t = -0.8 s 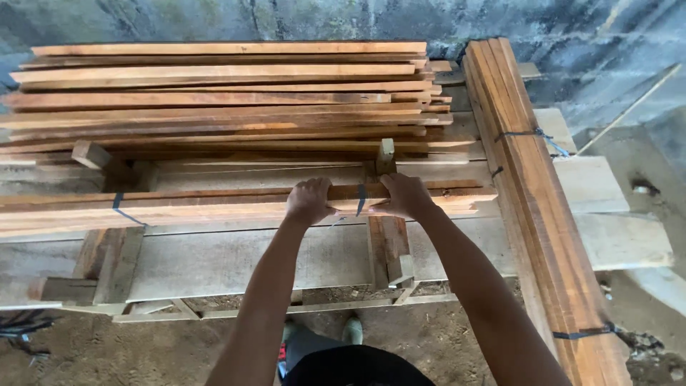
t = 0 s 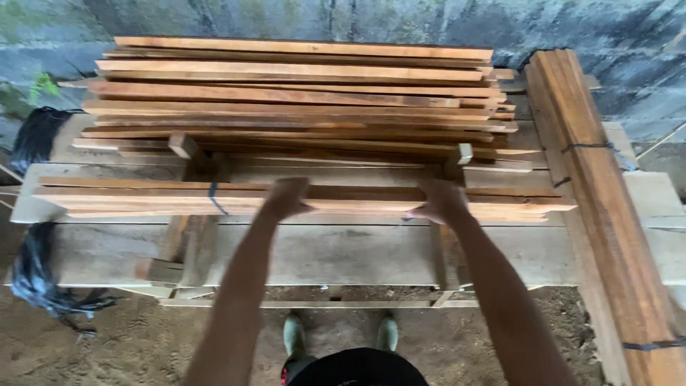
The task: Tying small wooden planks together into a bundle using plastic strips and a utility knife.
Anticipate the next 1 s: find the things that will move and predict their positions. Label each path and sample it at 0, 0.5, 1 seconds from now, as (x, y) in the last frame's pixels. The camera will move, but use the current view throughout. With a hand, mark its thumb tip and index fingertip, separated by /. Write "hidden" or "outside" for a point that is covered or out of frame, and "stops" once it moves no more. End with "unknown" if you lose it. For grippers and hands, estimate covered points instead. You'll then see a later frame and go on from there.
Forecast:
left hand: (311, 207)/(308, 182) (263, 210)/(261, 180) (251, 208)/(264, 182)
right hand: (410, 215)/(419, 193) (342, 210)/(349, 189) (334, 213)/(334, 185)

